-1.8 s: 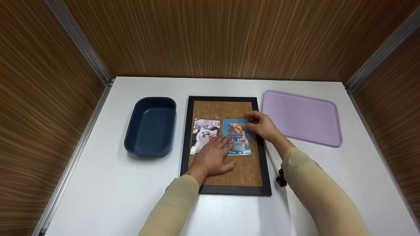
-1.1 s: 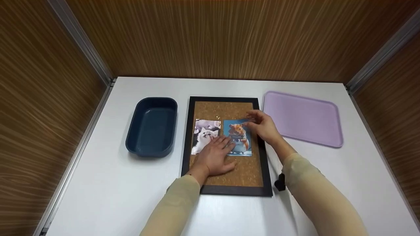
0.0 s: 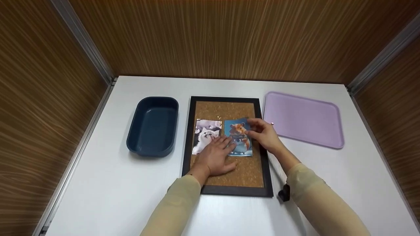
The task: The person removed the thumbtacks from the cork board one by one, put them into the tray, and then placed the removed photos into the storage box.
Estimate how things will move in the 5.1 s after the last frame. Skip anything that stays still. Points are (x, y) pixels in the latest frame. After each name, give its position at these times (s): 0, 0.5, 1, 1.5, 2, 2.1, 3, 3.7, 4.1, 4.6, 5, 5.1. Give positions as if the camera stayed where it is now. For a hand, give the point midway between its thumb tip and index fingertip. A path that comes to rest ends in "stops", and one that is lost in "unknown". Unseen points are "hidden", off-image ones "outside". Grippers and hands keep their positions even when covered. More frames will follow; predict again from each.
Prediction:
left hand: (240, 151) (240, 151) (240, 151) (241, 151) (241, 151) (241, 151) (241, 151) (241, 152) (237, 147) (223, 141) (210, 139) (206, 139)

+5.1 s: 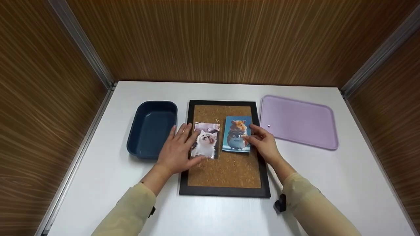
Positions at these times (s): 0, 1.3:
blue hamster photo: (237, 134) (218, 124)
left hand: (204, 142) (163, 137)
right hand: (251, 130) (233, 121)

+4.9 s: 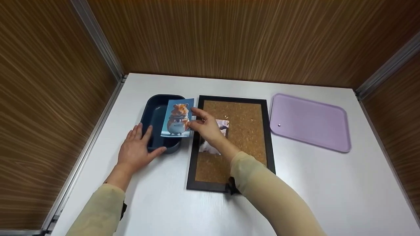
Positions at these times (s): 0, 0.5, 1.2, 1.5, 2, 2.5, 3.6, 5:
blue hamster photo: (177, 118) (174, 118) (169, 120) (168, 119) (165, 120) (162, 122) (159, 130) (164, 130)
right hand: (193, 114) (190, 114) (183, 115) (181, 113) (177, 114) (172, 118) (170, 121) (178, 116)

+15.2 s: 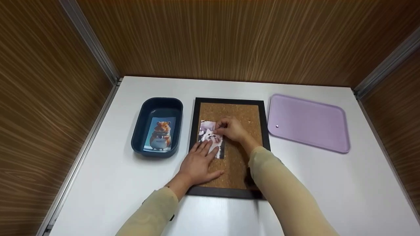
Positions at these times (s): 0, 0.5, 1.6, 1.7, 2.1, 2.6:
small silver thumbtack: (215, 129) (215, 129) (217, 126) (218, 125) (224, 124) (239, 119)
right hand: (219, 129) (219, 128) (220, 123) (222, 123) (228, 121) (243, 117)

